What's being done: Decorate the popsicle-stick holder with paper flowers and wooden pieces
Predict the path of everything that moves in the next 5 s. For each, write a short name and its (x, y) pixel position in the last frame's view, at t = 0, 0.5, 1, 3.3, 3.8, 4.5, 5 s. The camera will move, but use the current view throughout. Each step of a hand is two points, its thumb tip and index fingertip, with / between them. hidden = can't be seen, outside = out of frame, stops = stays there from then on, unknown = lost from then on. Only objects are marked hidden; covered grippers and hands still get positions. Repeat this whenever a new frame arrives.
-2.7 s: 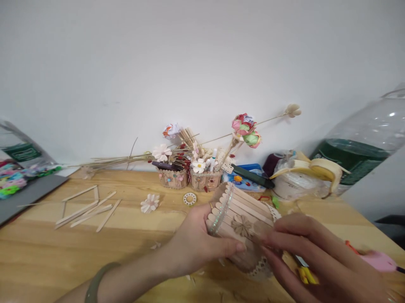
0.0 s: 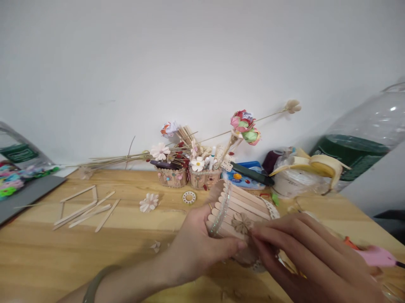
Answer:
popsicle-stick holder with lace trim: (242, 224) (242, 225) (242, 225) hidden (223, 198) (240, 224) (241, 227)
left hand: (251, 248)/(249, 211) (253, 254)/(250, 219) (252, 253)/(251, 220) unknown
right hand: (264, 233)/(253, 237) (269, 246)/(255, 241) (272, 256)/(252, 239) (176, 260)/(170, 261) (197, 284)/(184, 295) (271, 228)/(265, 225) (258, 226)/(252, 226)

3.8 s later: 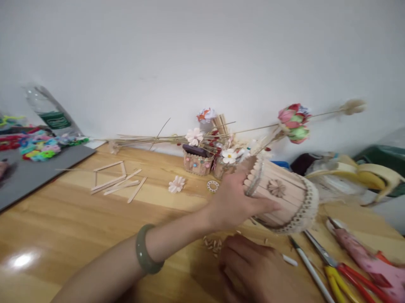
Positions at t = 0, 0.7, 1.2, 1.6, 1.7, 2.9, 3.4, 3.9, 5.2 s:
popsicle-stick holder with lace trim: (280, 194) (290, 222) (292, 225) (294, 225) (295, 224) (307, 225) (304, 224) (304, 223) (298, 220)
left hand: (288, 209)/(277, 186) (303, 241)/(289, 213) (307, 249)/(293, 218) (308, 249)/(298, 217) (308, 249)/(298, 215) (325, 255)/(312, 217) (323, 254)/(308, 216) (323, 256)/(308, 219) (308, 238)/(287, 219)
right hand: (237, 268)/(225, 275) (338, 232)/(326, 228) (320, 228)/(309, 226) (314, 227)/(305, 222) (314, 228)/(305, 224) unknown

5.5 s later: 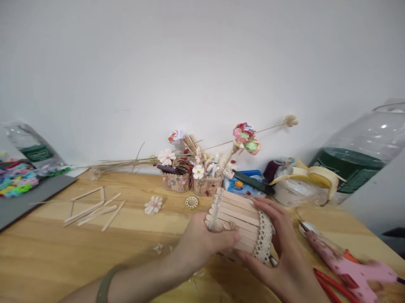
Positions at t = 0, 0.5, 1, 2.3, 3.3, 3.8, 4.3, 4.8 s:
popsicle-stick holder with lace trim: (241, 225) (243, 225) (240, 227) (238, 234) (235, 242) (232, 240) (230, 234) (235, 242)
left hand: (244, 236)/(240, 229) (231, 227)/(232, 221) (242, 235)/(240, 227) (221, 210)/(238, 214) (229, 206)/(249, 220) (227, 203)/(244, 217) (232, 208)/(246, 232) (225, 199)/(241, 215)
right hand: (240, 240)/(253, 205) (243, 239)/(254, 204) (241, 239)/(248, 207) (247, 237)/(247, 226) (242, 240)/(240, 239) (250, 245)/(239, 239) (255, 244)/(245, 241) (279, 218)/(268, 220)

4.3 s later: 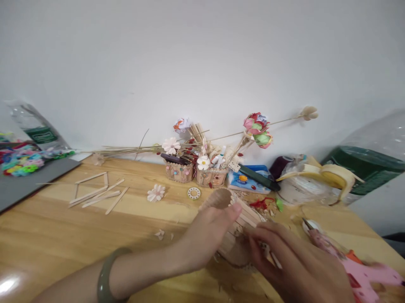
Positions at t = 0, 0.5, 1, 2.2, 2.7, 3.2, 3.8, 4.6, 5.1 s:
popsicle-stick holder with lace trim: (238, 227) (242, 236) (237, 238) (229, 232) (231, 229) (240, 215) (258, 211) (255, 209) (249, 206)
left hand: (242, 201)/(255, 227) (234, 191)/(249, 209) (236, 191)/(253, 216) (228, 233)/(229, 227) (223, 177)/(236, 193) (204, 165)/(209, 164) (262, 247)/(250, 202) (267, 246)/(237, 189) (263, 245)/(226, 188)
right hand: (264, 239)/(252, 235) (291, 215)/(278, 216) (248, 245)/(247, 240) (230, 254)/(241, 203) (233, 246)/(244, 200) (260, 218)/(264, 212) (258, 240)/(283, 242) (292, 223)/(290, 213) (296, 223)/(288, 224)

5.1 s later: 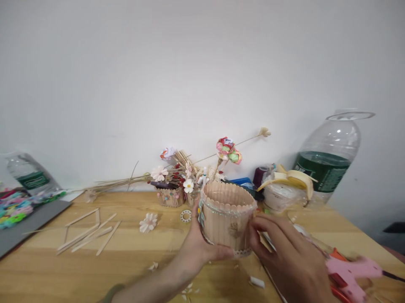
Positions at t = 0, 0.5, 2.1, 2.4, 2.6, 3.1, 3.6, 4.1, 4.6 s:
popsicle-stick holder with lace trim: (228, 219) (230, 221) (230, 224) (229, 223) (228, 222) (240, 234) (232, 244) (231, 246) (233, 240)
left hand: (236, 253)/(210, 205) (234, 251)/(217, 209) (230, 249)/(218, 212) (228, 244)/(220, 212) (231, 248)/(218, 209) (227, 245)/(227, 218) (223, 247)/(200, 191) (228, 250)/(204, 191) (224, 242)/(198, 187)
right hand: (256, 226)/(251, 229) (263, 225)/(263, 225) (316, 207)/(317, 210) (262, 217)/(270, 188) (242, 236)/(243, 218) (249, 228)/(251, 195) (239, 241)/(248, 197) (231, 248)/(247, 198) (239, 238)/(253, 196)

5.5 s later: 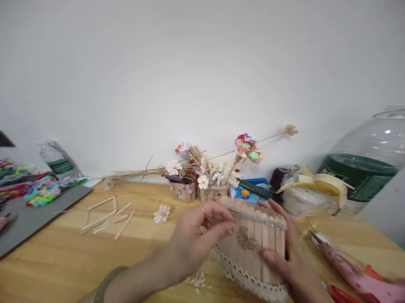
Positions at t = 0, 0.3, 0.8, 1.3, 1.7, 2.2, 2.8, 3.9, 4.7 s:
popsicle-stick holder with lace trim: (252, 247) (254, 246) (254, 249) (254, 248) (253, 250) (250, 246) (251, 246) (236, 224) (236, 224)
left hand: (232, 220)/(231, 221) (243, 237)/(241, 239) (240, 234)/(243, 239) (231, 225)/(240, 227) (238, 237)/(240, 242) (233, 229)/(231, 240) (218, 211)/(223, 213) (225, 225)/(217, 222) (216, 228)/(220, 217)
right hand: (265, 241)/(270, 202) (258, 242)/(272, 202) (256, 242)/(269, 203) (259, 238)/(266, 202) (251, 242)/(266, 202) (251, 240)/(266, 202) (267, 239)/(262, 204) (236, 230)/(235, 223) (222, 258)/(249, 259)

